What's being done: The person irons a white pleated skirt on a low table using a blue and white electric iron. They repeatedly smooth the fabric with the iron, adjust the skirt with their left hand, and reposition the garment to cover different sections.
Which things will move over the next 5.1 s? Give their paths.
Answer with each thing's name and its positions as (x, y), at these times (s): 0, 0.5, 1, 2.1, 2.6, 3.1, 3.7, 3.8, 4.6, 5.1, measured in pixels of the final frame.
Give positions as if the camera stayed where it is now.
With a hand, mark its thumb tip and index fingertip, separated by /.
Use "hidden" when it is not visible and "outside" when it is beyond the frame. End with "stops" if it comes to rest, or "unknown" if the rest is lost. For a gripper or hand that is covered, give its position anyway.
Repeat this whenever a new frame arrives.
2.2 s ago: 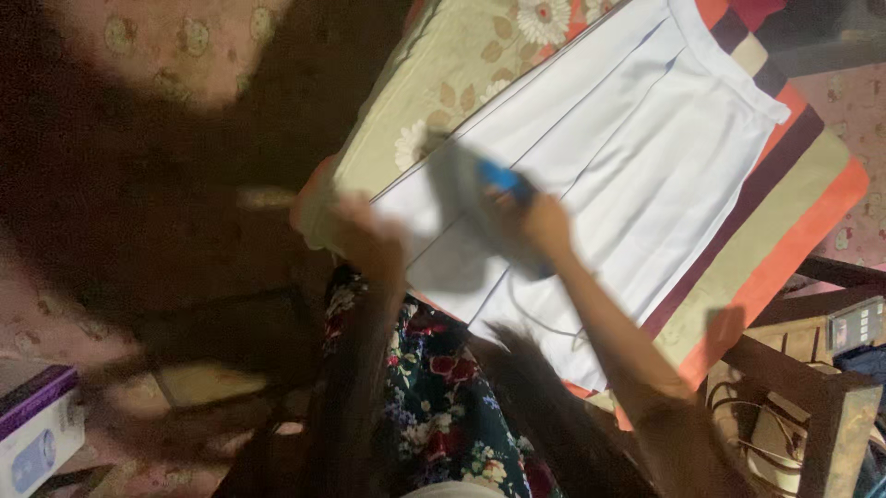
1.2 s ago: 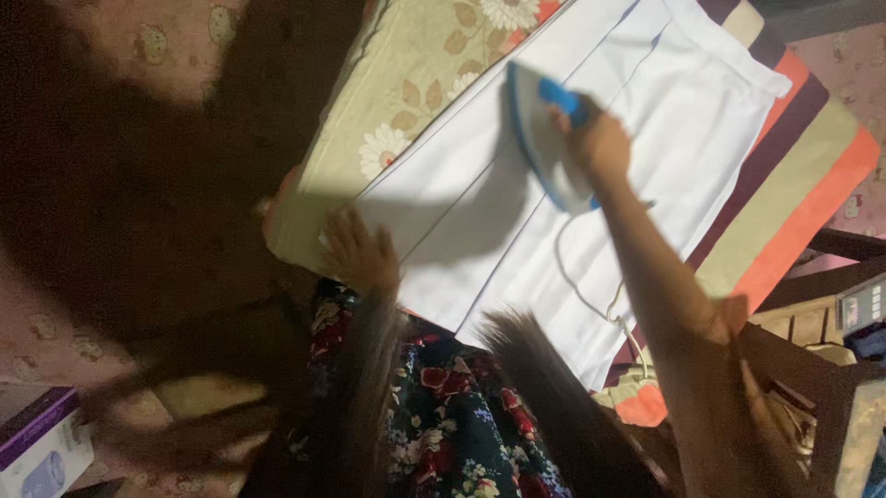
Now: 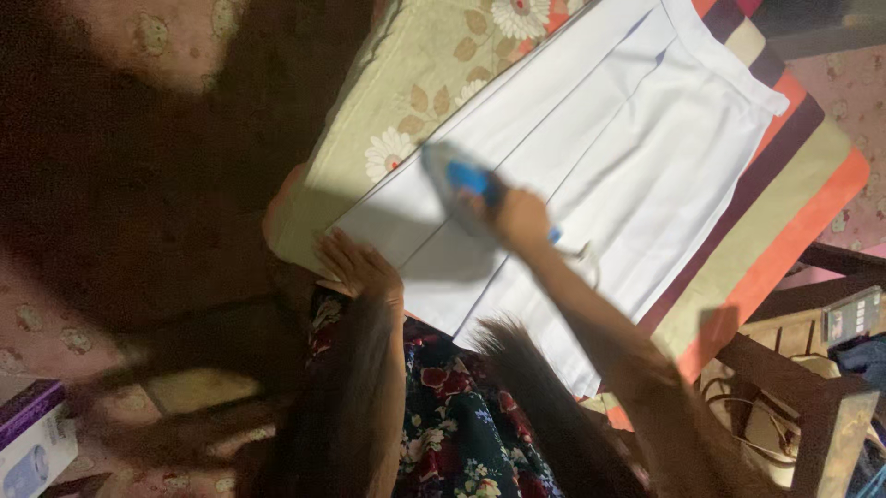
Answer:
blue and white electric iron: (471, 194) (522, 142) (492, 166) (486, 172) (492, 172) (619, 128) (800, 207) (789, 229) (724, 372) (646, 265)
white pleated skirt: (579, 191) (579, 191) (579, 191) (579, 191) (579, 191) (579, 191) (560, 202) (559, 205) (560, 217) (559, 219)
left hand: (367, 243)/(334, 230) (365, 247)/(331, 232) (364, 244)/(333, 231) (361, 244)/(331, 230) (359, 247)/(328, 233) (372, 256)/(314, 247) (487, 312)/(461, 287) (479, 305)/(458, 289) (532, 262)/(526, 239) (452, 339)/(466, 310)
right hand: (466, 195)/(486, 172) (516, 133)/(539, 122) (482, 164)/(502, 149) (482, 176)/(502, 156) (487, 177)/(510, 149) (624, 89)/(643, 97) (871, 177)/(859, 187) (847, 200)/(833, 211) (762, 382)/(751, 381) (679, 266)/(684, 248)

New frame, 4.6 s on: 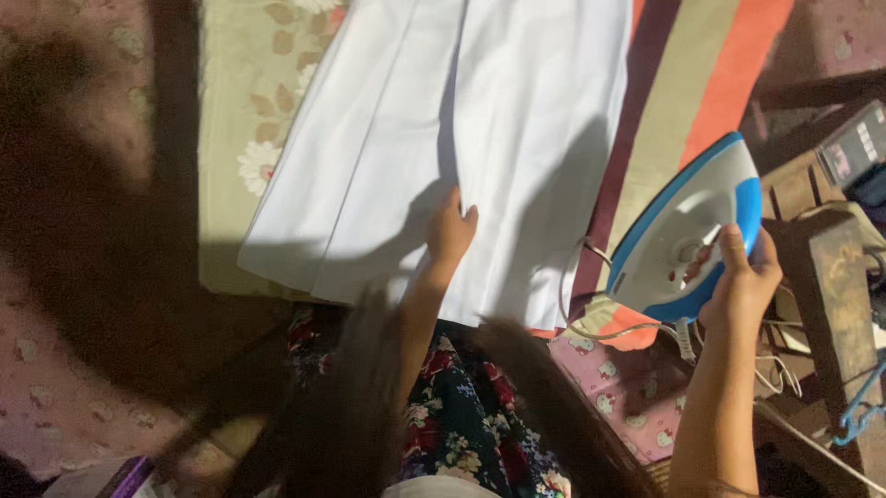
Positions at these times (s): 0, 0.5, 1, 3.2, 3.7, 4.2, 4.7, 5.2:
blue and white electric iron: (688, 232) (535, 157) (578, 219) (487, 132) (484, 26) (477, 16) (430, 194) (478, 83)
white pleated skirt: (457, 152) (451, 154) (463, 162) (515, 86) (515, 86) (515, 86) (515, 86) (448, 163)
left hand: (476, 208)/(462, 189) (433, 308)/(436, 278) (444, 222)/(441, 226) unknown
right hand: (730, 225)/(723, 230) (558, 143)/(568, 123) (604, 204)/(622, 184) (473, 140)/(500, 117) outside outside (433, 187)/(450, 162) (473, 52)/(491, 32)

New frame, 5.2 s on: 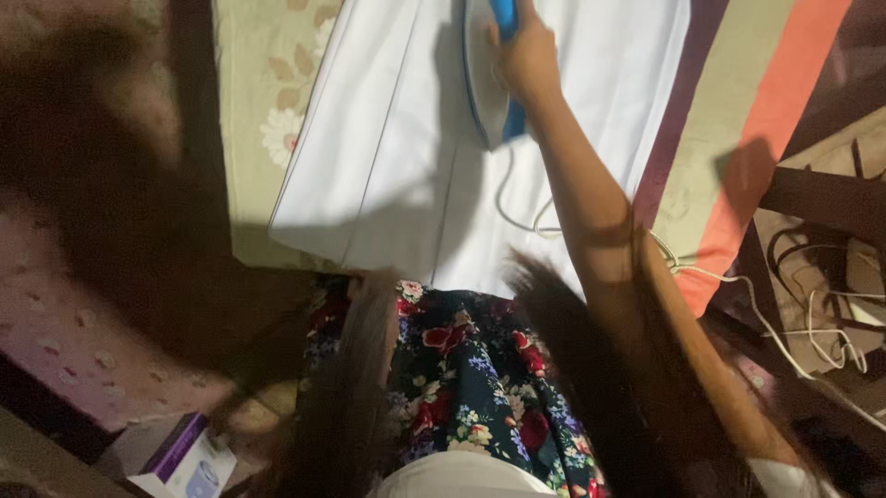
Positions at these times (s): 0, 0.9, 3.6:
blue and white electric iron: (496, 62) (476, 177) (605, 136)
white pleated skirt: (471, 145) (496, 138) (496, 134)
left hand: (379, 261)/(373, 259) (389, 275)/(383, 276) (421, 237)/(407, 229)
right hand: (489, 29)/(509, 4) (469, 190)/(492, 149) (598, 146)/(622, 114)

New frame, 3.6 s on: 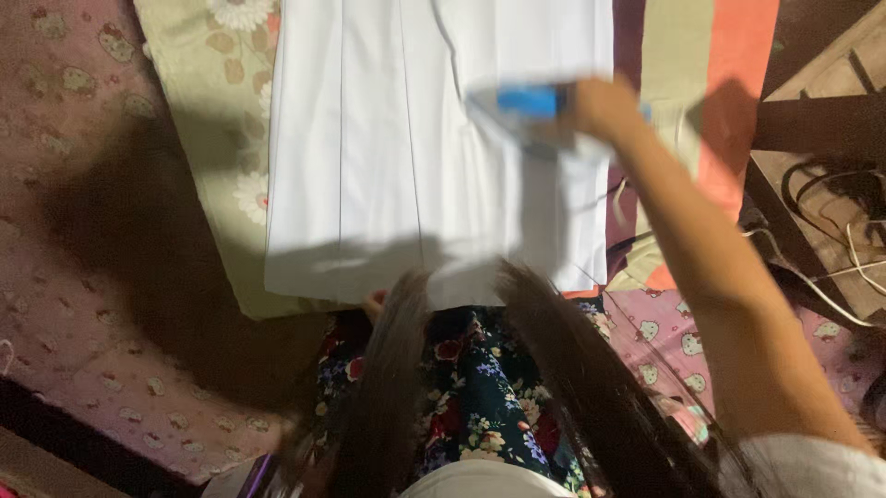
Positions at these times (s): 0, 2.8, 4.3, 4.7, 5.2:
blue and white electric iron: (540, 116) (507, 42) outside outside outside
white pleated skirt: (440, 145) (435, 102) stops
left hand: (397, 261)/(384, 257) outside (497, 7)/outside outside outside
right hand: (534, 129)/(551, 90) (502, 25)/outside outside outside outside

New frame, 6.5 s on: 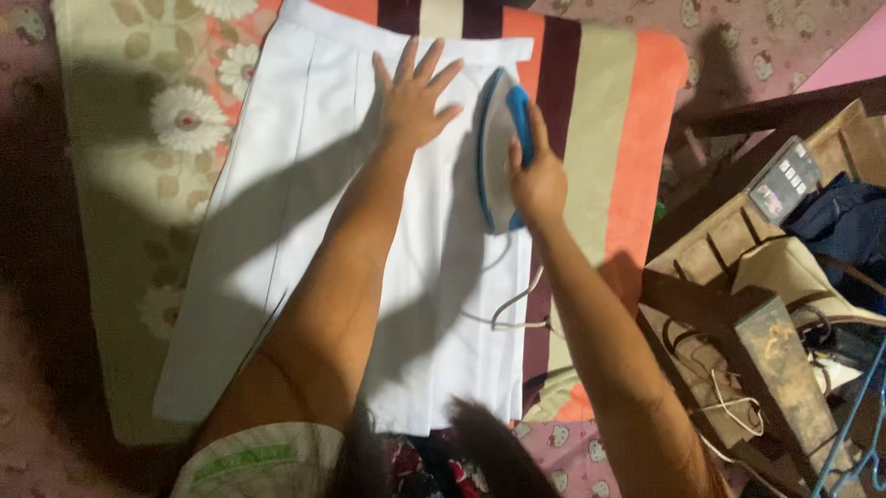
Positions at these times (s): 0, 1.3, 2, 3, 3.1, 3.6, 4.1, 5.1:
blue and white electric iron: (505, 149) (515, 108) (496, 123) (485, 105) (485, 89) (479, 167) (483, 101) (480, 210)
left hand: (462, 106)/(458, 61) (457, 111)/(455, 59) (432, 78)/(442, 45) (426, 74)/(438, 39) (424, 72)/(438, 39) (424, 73)/(434, 39) (421, 79)/(433, 46) (412, 287)/(412, 241)
right hand: (514, 141)/(537, 103) (518, 97)/(540, 49) (498, 115)/(518, 68) (489, 105)/(512, 61) (489, 79)/(513, 34) (482, 171)/(506, 131) (484, 96)/(509, 53) (486, 207)/(511, 161)

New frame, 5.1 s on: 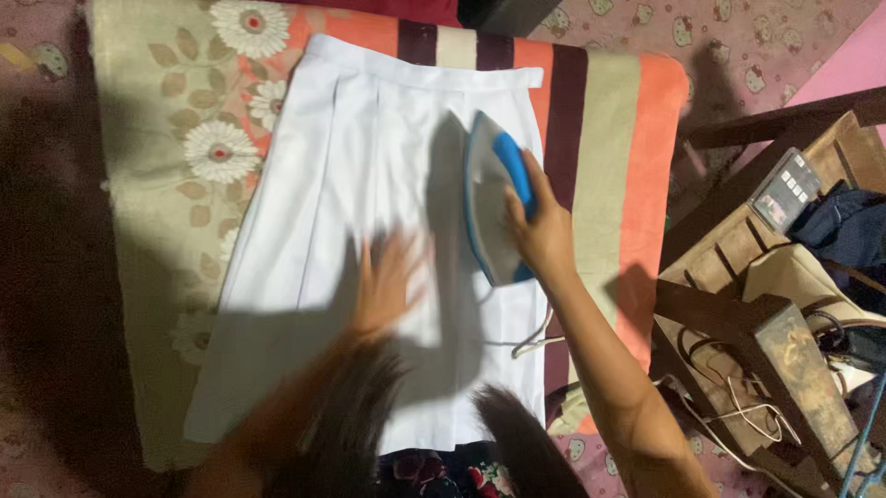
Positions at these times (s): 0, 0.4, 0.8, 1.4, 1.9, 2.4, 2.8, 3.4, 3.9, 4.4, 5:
blue and white electric iron: (500, 198) (420, 130) (419, 145) (425, 131) (411, 142) (408, 125) (451, 179) (463, 154) (396, 159) (381, 145) (372, 194)
left hand: (429, 287)/(429, 241) (424, 371)/(423, 329) (424, 370)/(423, 329) (434, 364)/(432, 321) (427, 381)/(431, 341) (430, 379)/(433, 338) (424, 391)/(427, 347) (418, 390)/(422, 348) (430, 387)/(434, 347) (434, 387)/(426, 363) (413, 375)/(401, 333)
right hand: (506, 194)/(527, 151) (420, 120)/(438, 76) (425, 132)/(440, 90) (423, 114)/(437, 69) (413, 128)/(430, 85) (409, 107)/(425, 63) (457, 171)/(480, 131) (472, 141)/(496, 105) (399, 148)/(413, 104) (385, 133)/(399, 89) (369, 174)/(376, 130)

